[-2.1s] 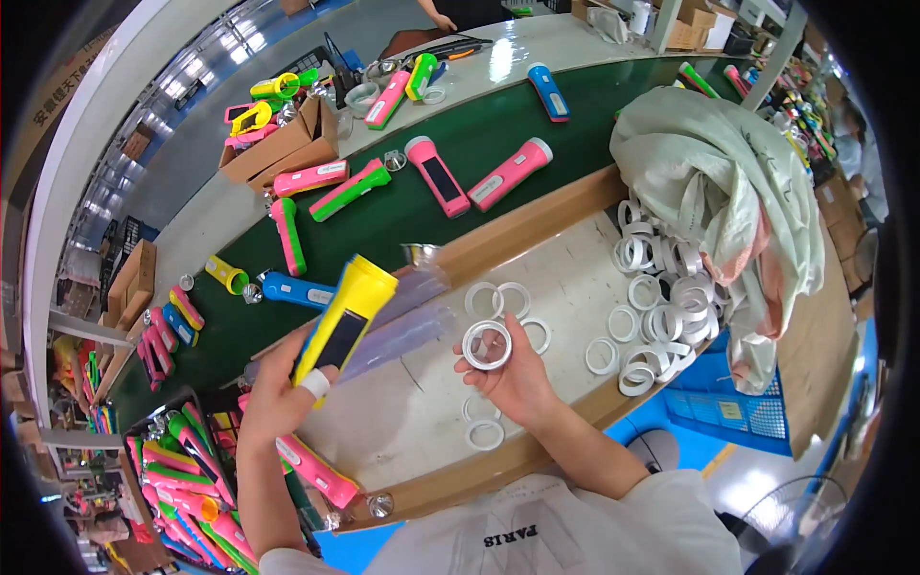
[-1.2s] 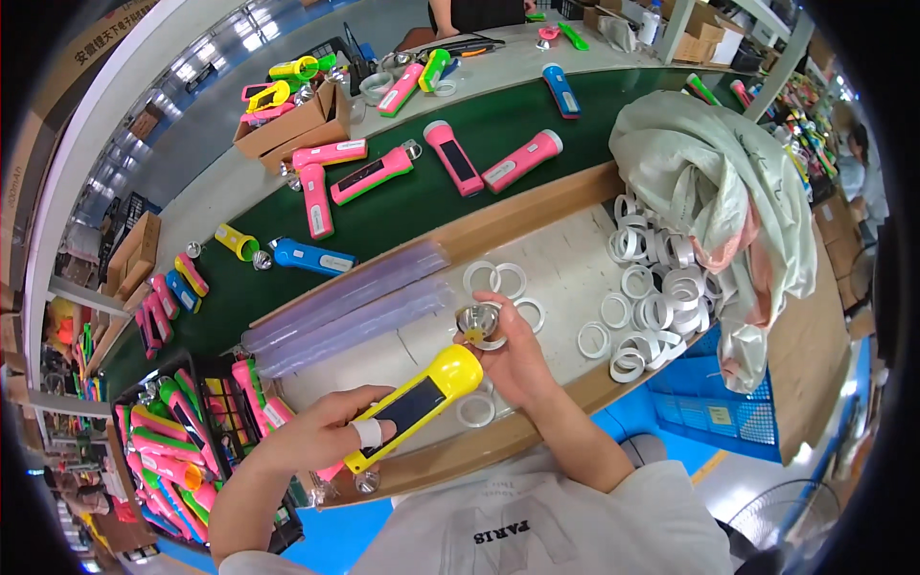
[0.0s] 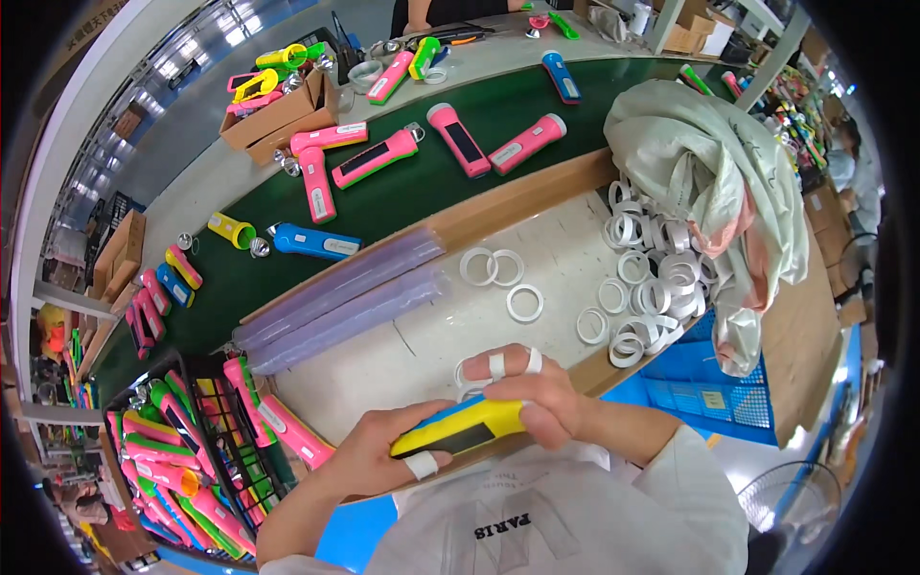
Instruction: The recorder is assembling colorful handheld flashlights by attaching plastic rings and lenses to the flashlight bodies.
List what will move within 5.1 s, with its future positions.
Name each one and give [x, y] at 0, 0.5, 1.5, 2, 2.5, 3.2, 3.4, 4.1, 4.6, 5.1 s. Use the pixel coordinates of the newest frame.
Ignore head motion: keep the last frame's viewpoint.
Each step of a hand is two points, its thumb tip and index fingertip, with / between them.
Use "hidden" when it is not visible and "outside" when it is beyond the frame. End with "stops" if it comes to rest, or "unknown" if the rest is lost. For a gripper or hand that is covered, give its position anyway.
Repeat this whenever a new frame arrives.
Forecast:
yellow and blue flashlight: [460, 427] [465, 373] [479, 380] [513, 398] [512, 405] [488, 397] [483, 379] [453, 279] [535, 165] [535, 165]
white plastic ring with lens: [507, 359] [496, 313] [510, 337] [533, 347] [518, 343] [506, 354] [504, 335] [476, 235] [573, 150] [573, 150]
pink and green flashlight with panel on pink side: [375, 158] [375, 158] [375, 158] [375, 158] [375, 158] [375, 158] [375, 158] [375, 158] [375, 158] [460, 91]
pink and green flashlight with panel on green side: [318, 184] [318, 184] [318, 184] [318, 184] [318, 184] [318, 184] [318, 184] [318, 184] [318, 184] [411, 159]
pink flashlight with white label: [329, 138] [329, 138] [329, 138] [329, 138] [329, 138] [329, 138] [329, 138] [329, 138] [381, 109] [398, 139]
white plastic ring: [505, 267] [505, 267] [505, 267] [505, 267] [505, 267] [505, 267] [505, 267] [505, 267] [503, 280] [500, 287]
left hand: [444, 465]/[452, 403] [434, 394]/[457, 385] [473, 415]/[459, 378] [536, 460]/[515, 415] [532, 466]/[526, 424] [498, 433]/[480, 397] [492, 417]/[470, 380] [453, 321]/[440, 297] [421, 164]/[409, 130] [412, 183]/[401, 160]
right hand: [524, 420]/[488, 388] [512, 321]/[484, 296] [513, 340]/[511, 317] [552, 362]/[536, 332] [543, 351]/[524, 333] [507, 360]/[514, 353] [502, 334]/[501, 324] [510, 300]/[516, 278] [500, 305]/[505, 284] [495, 308]/[502, 294]

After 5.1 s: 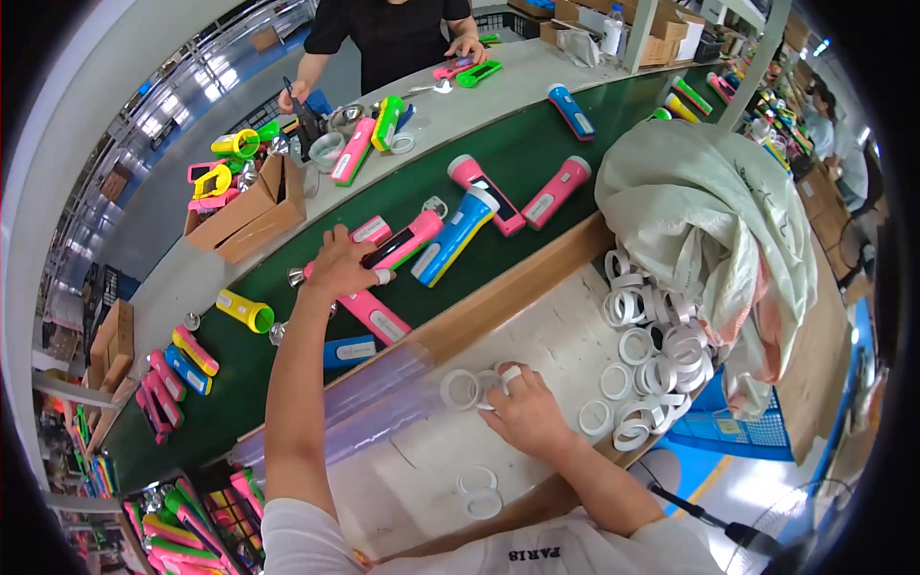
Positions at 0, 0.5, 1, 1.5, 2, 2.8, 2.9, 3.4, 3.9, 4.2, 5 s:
pink and green flashlight with panel on pink side: [402, 243] [216, 343] [311, 478] [334, 535] [359, 514] [429, 545] [434, 555] [400, 545] [388, 544] [400, 544] [468, 521]
pink and green flashlight with panel on green side: [367, 309] [247, 394] [291, 434] stops
pink flashlight with white label: [359, 240] [289, 316] [221, 405] stops
blue flashlight: [342, 352] [246, 423] [252, 447] stops
yellow flashlight: [246, 310] [204, 340] [206, 398] stops
white plastic ring: [492, 388] [497, 391] [470, 441] [471, 440] [470, 440] [466, 458] [465, 460] [469, 469] [471, 485] [491, 502] hidden
left hand: [385, 278]/[370, 250] [226, 363]/[203, 345] [347, 502]/[338, 471] [378, 549]/[374, 528] [406, 535]/[390, 517] [401, 566]/[384, 536] [410, 573]/[385, 542] [392, 565]/[351, 536] [377, 564]/[339, 540] outside/[351, 552] [433, 516]/[439, 486]
right hand: [489, 412]/[494, 398] [497, 412]/[501, 390] [469, 456]/[465, 422] [445, 415]/[445, 390] [484, 462]/[466, 438] [484, 477]/[452, 442] [482, 482]/[449, 446] [483, 497]/[452, 452] [483, 511]/[463, 472] [504, 527]/[482, 496] [491, 442]/[477, 459]

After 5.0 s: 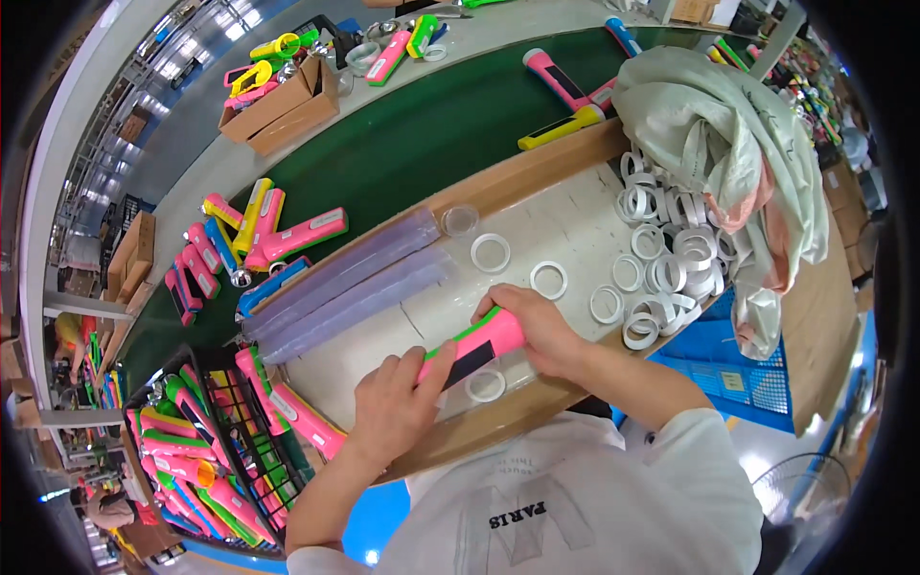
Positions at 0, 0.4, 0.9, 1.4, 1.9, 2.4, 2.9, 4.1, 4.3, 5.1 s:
pink and green flashlight with panel on pink side: [467, 351] [467, 334] [463, 333] [449, 378] [457, 394] [454, 384] [416, 294] [491, 388] [488, 366] [485, 261]
white plastic ring: hidden hidden [498, 286] [461, 309] [458, 333] [464, 334] [427, 250] [501, 331] [503, 320] [516, 213]
left hand: [432, 388]/[442, 345] [435, 379]/[437, 328] [463, 372]/[434, 324] [461, 414]/[457, 364] [506, 437]/[493, 398] [482, 407]/[468, 381] [449, 346]/[428, 318] [515, 446]/[510, 407] [507, 404]/[485, 376] [467, 326]/[450, 271]
right hand: [496, 301]/[482, 320] [500, 278]/[478, 288] [497, 260]/[468, 271] [475, 309]/[461, 299] [456, 329]/[456, 312] [456, 343]/[471, 323] [485, 283]/[492, 263] [528, 331]/[516, 321] [494, 324]/[505, 308] [544, 230]/[514, 207]

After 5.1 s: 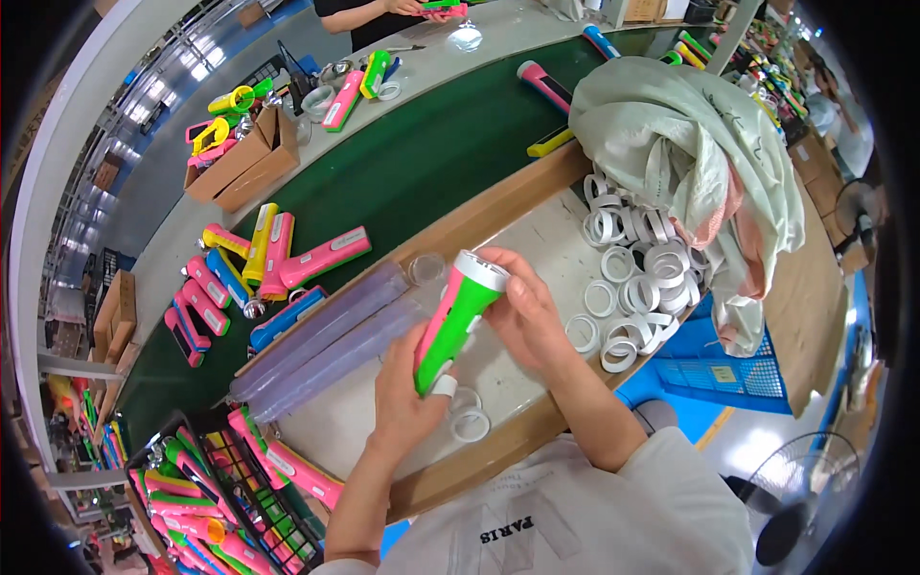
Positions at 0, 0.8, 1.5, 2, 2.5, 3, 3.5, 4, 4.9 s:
pink and green flashlight with panel on pink side: [454, 323] [500, 494] [346, 235] [540, 52] stops
pink and green flashlight with panel on green side: [325, 256] [325, 256] [325, 256] [325, 256] [356, 236] [362, 236] [346, 399] [420, 402] [457, 378]
white plastic ring: [482, 269] [519, 427] [314, 186] [507, 39] stops
white plastic ring: [457, 302] [457, 302] [461, 296] [451, 301] [464, 289] [448, 297] [443, 335] [502, 340] [487, 317]
left hand: [448, 374]/[425, 324] [488, 529]/[517, 506] [391, 279]/[362, 240] [398, 280]/[400, 270] [353, 250]/[355, 215] [389, 280]/[368, 212] [392, 414]/[356, 323] [427, 433]/[401, 346] [424, 411]/[429, 369]
right hand: [513, 279]/[482, 256] [567, 427]/[530, 408] [452, 321]/[461, 293] [453, 325]/[449, 280] [463, 318]/[461, 259] [443, 325]/[456, 257] [444, 368]/[432, 315] [472, 355]/[464, 312] [483, 291]/[450, 311]

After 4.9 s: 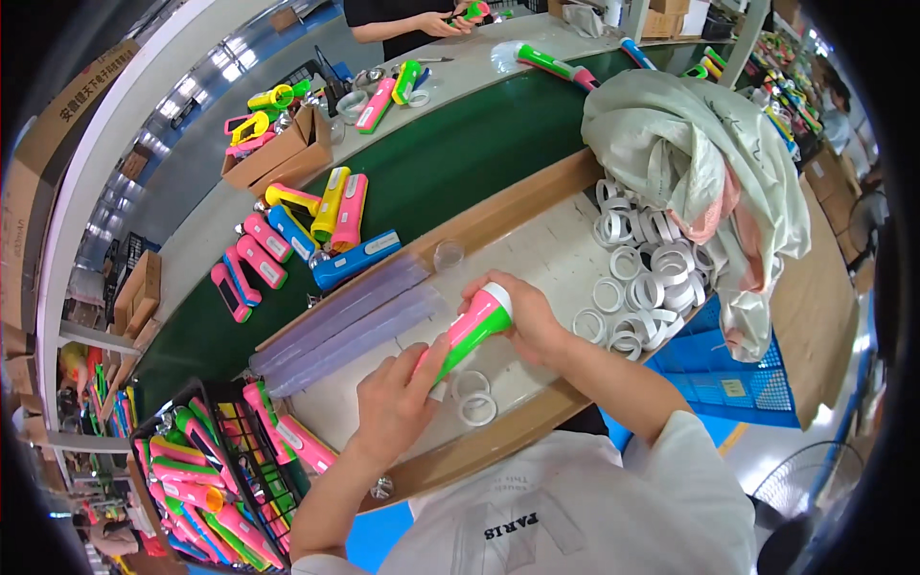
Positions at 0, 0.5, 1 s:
pink and green flashlight with panel on green side: [463, 338] [444, 469] [457, 360]
white plastic ring: [497, 299] [493, 307] [489, 316]
left hand: [433, 385]/[440, 341] [439, 508]/[466, 455] [452, 404]/[440, 368]
right hand: [495, 275]/[464, 293] [521, 531]/[499, 507] [500, 272]/[461, 289]

